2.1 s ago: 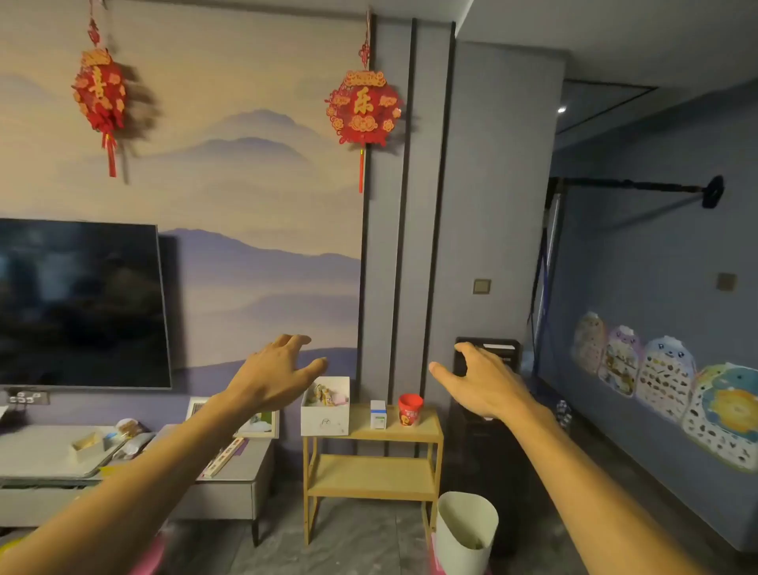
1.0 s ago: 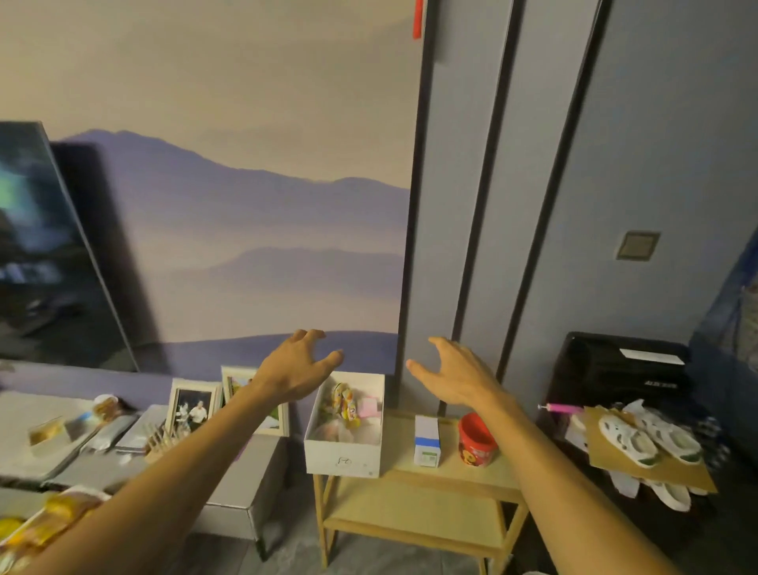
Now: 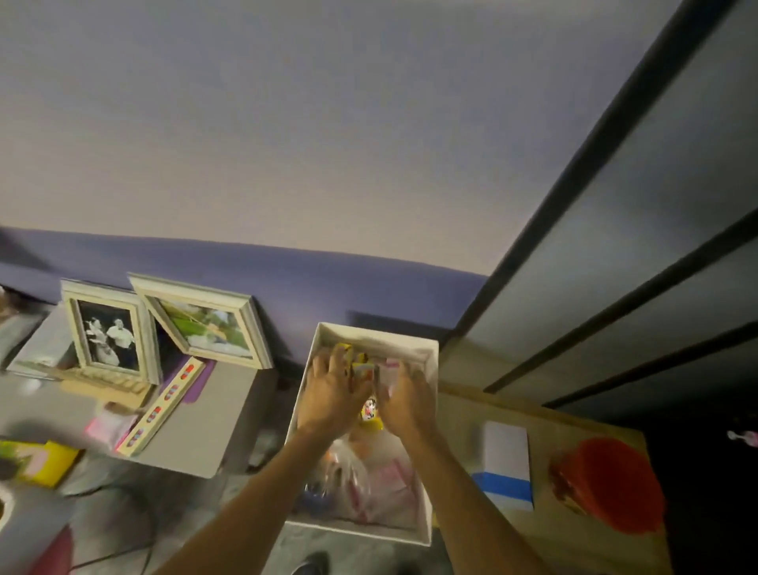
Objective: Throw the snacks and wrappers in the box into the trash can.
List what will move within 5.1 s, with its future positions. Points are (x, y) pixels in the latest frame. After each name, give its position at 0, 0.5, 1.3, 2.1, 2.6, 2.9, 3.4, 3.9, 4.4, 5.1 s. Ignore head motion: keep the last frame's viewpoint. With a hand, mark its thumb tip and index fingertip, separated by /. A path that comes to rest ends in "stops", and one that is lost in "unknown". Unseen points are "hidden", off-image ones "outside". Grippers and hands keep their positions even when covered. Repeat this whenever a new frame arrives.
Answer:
yellow snack packets: (361, 385) (357, 386) (419, 329) outside outside outside outside stops
flat pink packet: (392, 375) (388, 378) (500, 339) outside outside outside outside stops
left hand: (372, 373)/(344, 348) (367, 375)/(344, 342) (439, 318)/(419, 247) outside outside outside outside outside unknown
right hand: (379, 378)/(397, 362) (384, 381)/(399, 365) (535, 347)/(549, 309) unknown

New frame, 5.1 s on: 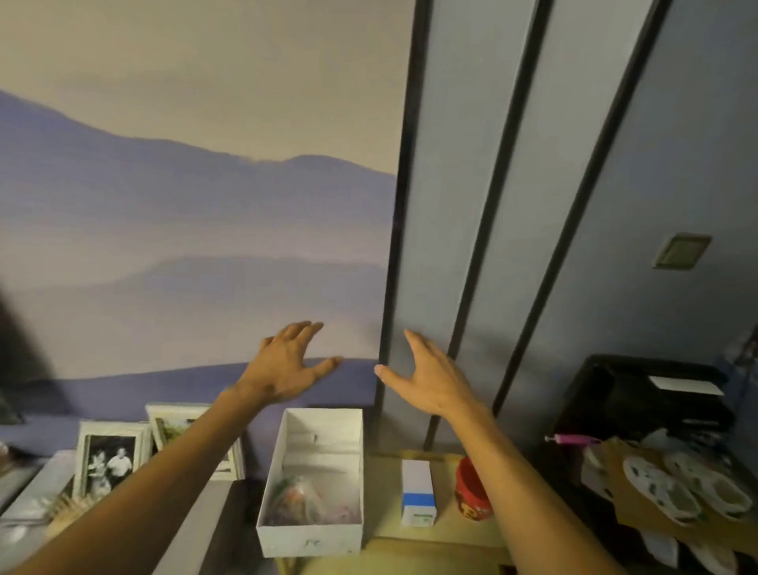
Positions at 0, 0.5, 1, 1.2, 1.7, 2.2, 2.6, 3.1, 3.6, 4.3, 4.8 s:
clear plastic bag with blue wrapper: (294, 502) (294, 502) (294, 502) (300, 507) (303, 435) (316, 325) (341, 320) (558, 449) outside outside outside
crumpled pink wrapper: (339, 512) (339, 512) (339, 512) (324, 518) (332, 440) (364, 322) (407, 317) (659, 488) outside outside outside
left hand: (339, 353)/(320, 320) (311, 452)/(300, 413) (291, 534)/(320, 485) (290, 523)/(319, 497) (311, 441)/(312, 428) (321, 335)/(316, 308) (347, 327)/(346, 298) (539, 452)/(570, 420) outside outside outside
right hand: (377, 365)/(411, 326) (324, 441)/(343, 412) (344, 530)/(336, 509) (347, 524)/(334, 519) (331, 465)/(330, 438) (353, 343)/(364, 308) (391, 334)/(411, 299) (623, 497)/(661, 469) outside outside outside

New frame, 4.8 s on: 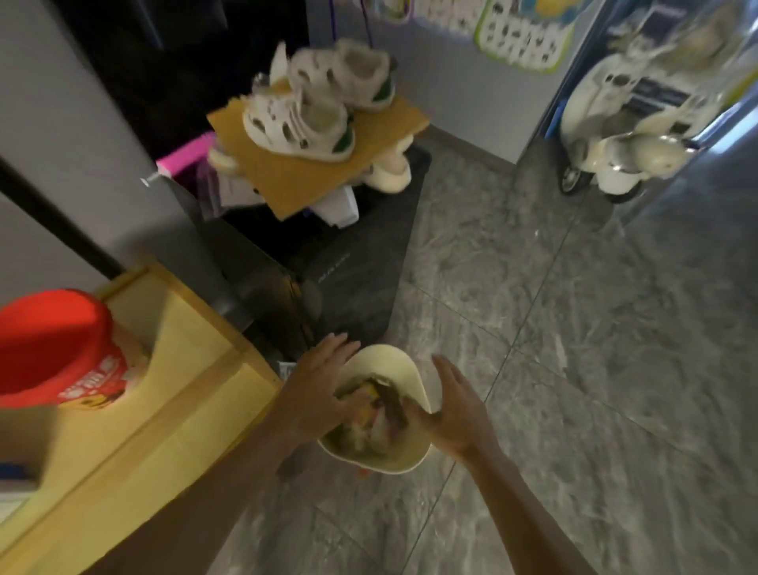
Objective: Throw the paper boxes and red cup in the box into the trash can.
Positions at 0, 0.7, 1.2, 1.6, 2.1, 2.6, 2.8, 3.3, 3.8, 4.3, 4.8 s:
small white and blue paper box: (12, 488) (12, 488) (12, 488) (12, 488) (12, 488) outside outside outside (328, 171) (354, 379) (356, 399)
red cup: (65, 351) (65, 351) (65, 351) (65, 351) (65, 351) (28, 348) outside outside (543, 178) (401, 404) (395, 419)

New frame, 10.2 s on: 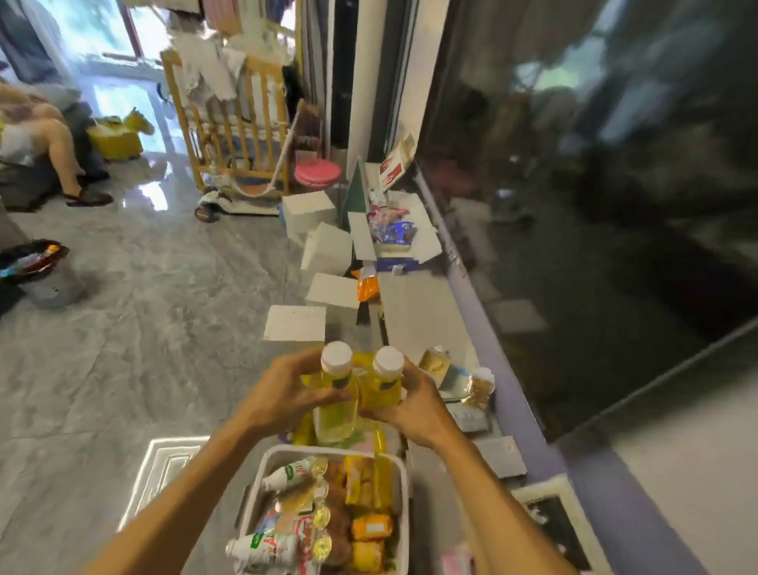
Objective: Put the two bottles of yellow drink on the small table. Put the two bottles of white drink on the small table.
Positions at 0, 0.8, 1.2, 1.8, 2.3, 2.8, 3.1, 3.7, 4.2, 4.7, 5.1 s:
yellow drink bottle: (336, 395) hidden hidden hidden outside outside hidden hidden hidden hidden hidden
yellow drink bottle: (384, 387) hidden hidden hidden outside outside outside stops

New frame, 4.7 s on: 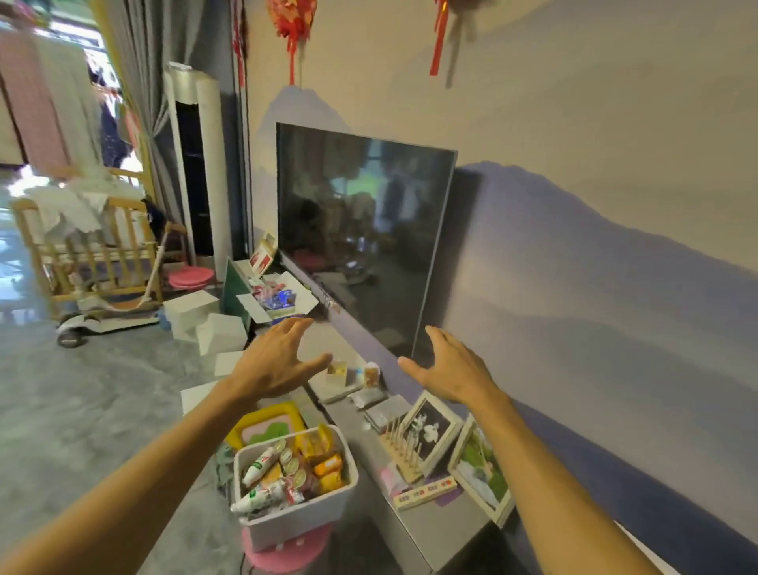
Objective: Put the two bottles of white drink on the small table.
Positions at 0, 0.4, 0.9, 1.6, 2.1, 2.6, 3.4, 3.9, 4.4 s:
white drink bottle with green label: (259, 499) (259, 499) (259, 499) (246, 488) (259, 337) (357, 280) outside outside outside
white drink bottle with green label: (263, 464) (263, 464) (263, 464) (254, 466) (287, 330) (389, 287) outside outside outside
left hand: (335, 353)/(314, 319) (265, 373)/(238, 359) (264, 449)/(257, 467) (259, 475)/(235, 488) (273, 350)/(252, 327) (363, 300)/(358, 267) outside outside outside
right hand: (400, 356)/(429, 321) (305, 363)/(320, 340) (266, 441)/(265, 430) (264, 466)/(251, 462) (280, 342)/(285, 325) (374, 296)/(393, 285) outside outside outside

